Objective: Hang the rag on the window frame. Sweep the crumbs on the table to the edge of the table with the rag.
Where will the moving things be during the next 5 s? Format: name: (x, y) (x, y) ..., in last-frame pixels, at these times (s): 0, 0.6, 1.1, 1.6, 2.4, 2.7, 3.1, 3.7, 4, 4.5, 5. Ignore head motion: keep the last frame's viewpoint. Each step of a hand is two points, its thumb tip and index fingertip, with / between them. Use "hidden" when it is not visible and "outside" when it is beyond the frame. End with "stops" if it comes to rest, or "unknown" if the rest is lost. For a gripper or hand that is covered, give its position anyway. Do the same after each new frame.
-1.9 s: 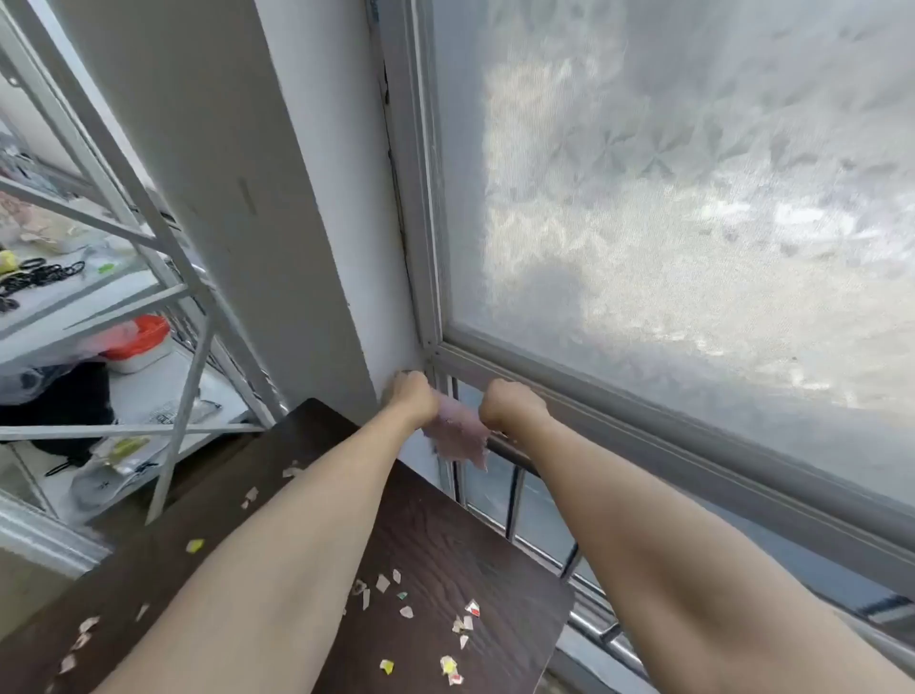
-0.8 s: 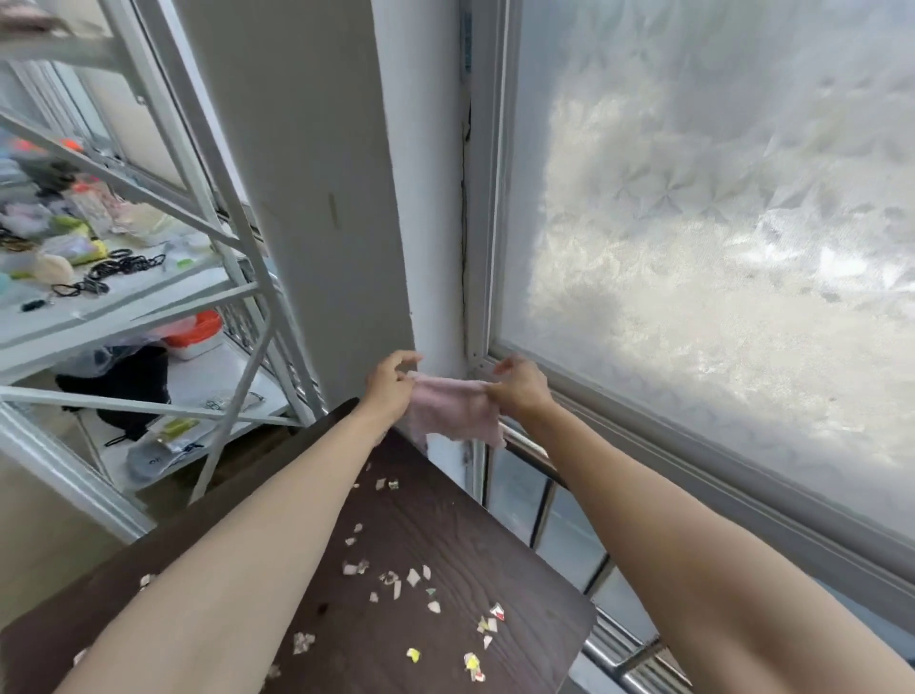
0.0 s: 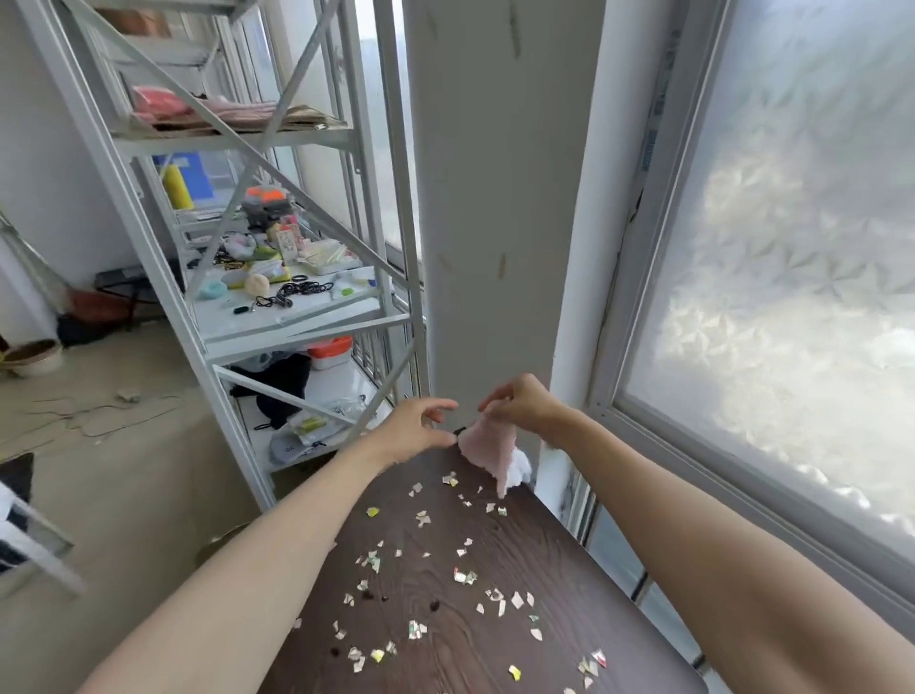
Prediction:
pink rag: (489, 446) (429, 427) (406, 412) (423, 409) (427, 409) (434, 413) (424, 440) (432, 497) (437, 492) (488, 473) (401, 526)
paper crumbs: (443, 587) (443, 587) (443, 587) (443, 587) (443, 587) (443, 587) (443, 587) (443, 587) (443, 587) (443, 587) (389, 506)
left hand: (454, 441)/(458, 406) (406, 414)/(392, 419) (400, 393)/(400, 396) (402, 398)/(402, 400) (418, 421)/(401, 395) (439, 430)/(413, 367) (405, 446)/(389, 409) (426, 516)/(429, 484) (423, 514)/(425, 485) (352, 524)/(349, 507) (349, 529)/(347, 506)
right hand: (494, 412)/(481, 413) (465, 412)/(469, 416) (441, 395)/(440, 395) (453, 372)/(438, 377) (435, 391)/(440, 399) (432, 390)/(430, 410) (435, 416)/(429, 434) (441, 481)/(434, 493) (440, 487)/(440, 493) (511, 478)/(501, 478) (418, 529)/(412, 526)

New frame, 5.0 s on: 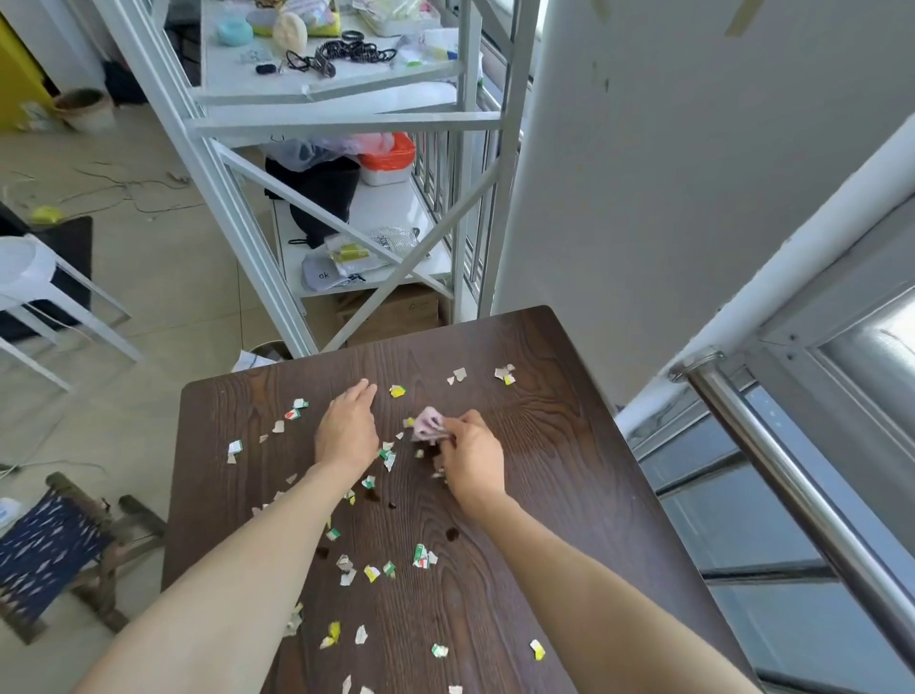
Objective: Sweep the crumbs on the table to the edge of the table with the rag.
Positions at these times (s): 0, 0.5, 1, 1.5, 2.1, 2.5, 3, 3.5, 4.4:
pink rag: (430, 425) (526, 351) (390, 419) (413, 372) (290, 482) (294, 389) (242, 522) (320, 528) (314, 594)
paper crumbs: (393, 522) (411, 479) (348, 524) (337, 517) (283, 581) (270, 580) (281, 606) (234, 669) outside
left hand: (364, 410)/(367, 379) (356, 412)/(366, 374) (352, 417)/(364, 371) (258, 449)/(269, 417) (201, 514)/(209, 479) (202, 516)/(197, 484) (189, 526)/(194, 489) (196, 529)/(213, 486) (283, 494)/(299, 454)
right hand: (451, 437)/(445, 428) (538, 363)/(533, 359) (410, 416)/(400, 410) (430, 384)/(423, 384) (317, 472)/(312, 481) (310, 391)/(303, 390) (257, 501)/(244, 512) (328, 497)/(333, 515) (328, 571)/(339, 580)

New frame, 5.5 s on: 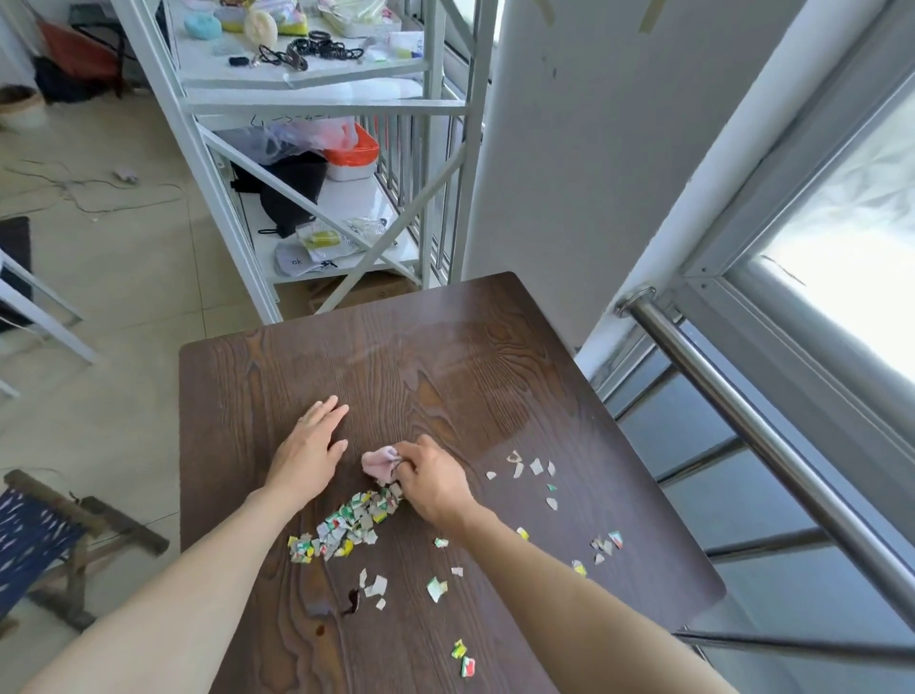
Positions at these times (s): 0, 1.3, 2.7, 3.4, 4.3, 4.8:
pink rag: (380, 462) (446, 481) (400, 511) (455, 588) (396, 543) (396, 481)
paper crumbs: (347, 524) (355, 508) (361, 489) (366, 479) (366, 479) (353, 491)
left hand: (341, 436)/(342, 400) (332, 473)/(337, 444) (314, 517)/(320, 482) (263, 633)/(258, 584) (259, 650)/(252, 600) (254, 638)/(247, 591)
right hand: (403, 461)/(396, 465) (463, 497)/(454, 473) (419, 517)/(404, 507) (461, 624)/(461, 578) (413, 544)/(398, 545) (407, 489)/(406, 479)

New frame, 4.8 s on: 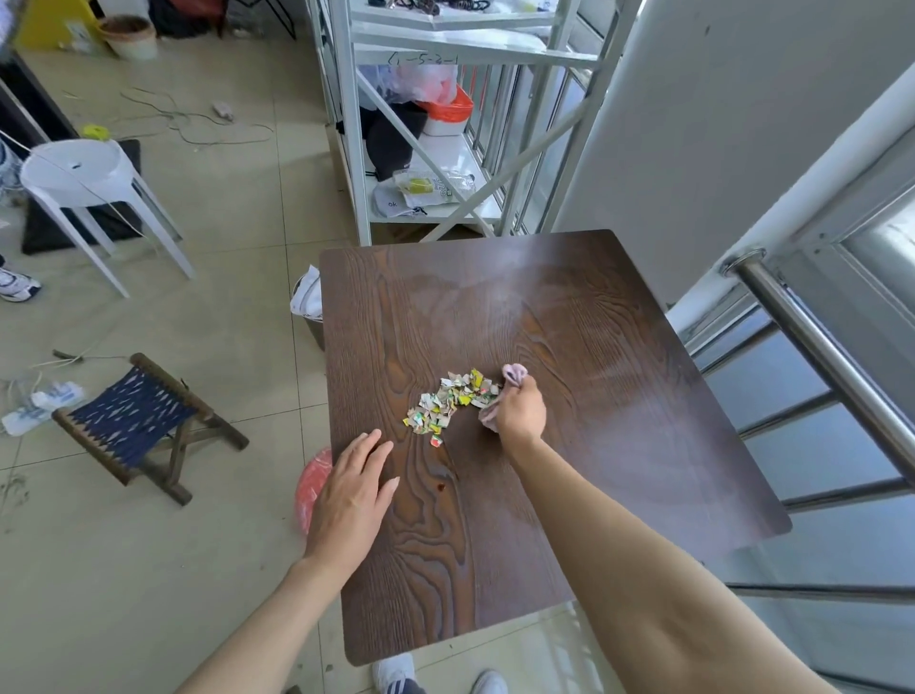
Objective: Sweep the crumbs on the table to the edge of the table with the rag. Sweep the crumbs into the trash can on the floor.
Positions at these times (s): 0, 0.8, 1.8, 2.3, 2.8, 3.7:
pink rag: (508, 384) (483, 473) (463, 393) (403, 372) (396, 373) (317, 402)
paper crumbs: (452, 398) (401, 409) (401, 409) (367, 400) (362, 402) (307, 424)
left hand: (393, 478)/(387, 443) (384, 484)/(381, 446) (374, 495)/(377, 461) (382, 500)/(381, 461) (385, 510)/(386, 468) (375, 492)/(379, 449)
right hand: (519, 389)/(513, 385) (500, 466)/(485, 466) (473, 391)/(480, 385) (426, 391)/(401, 368) (413, 385)/(393, 357) (331, 395)/(306, 384)

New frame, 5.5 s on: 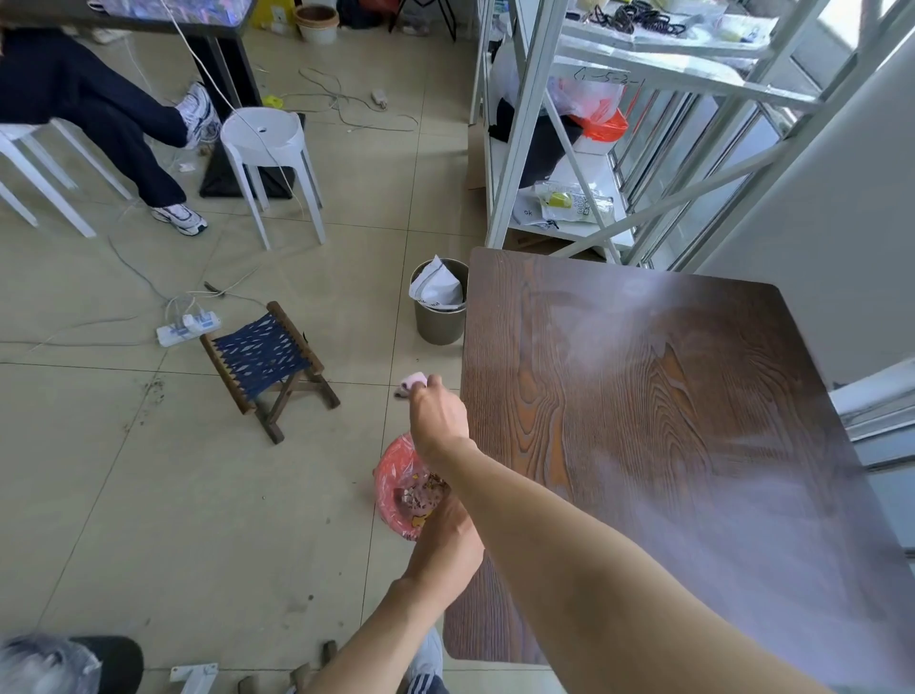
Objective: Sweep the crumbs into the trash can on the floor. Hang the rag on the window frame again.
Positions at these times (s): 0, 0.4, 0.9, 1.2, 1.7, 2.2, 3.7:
pink rag: (412, 384) (433, 386) (534, 400) (598, 400) (809, 447) outside outside
right hand: (430, 418)/(420, 395) (454, 401)/(447, 393) (550, 397)/(535, 398) (615, 394)/(593, 400) (843, 419)/(824, 429) outside outside

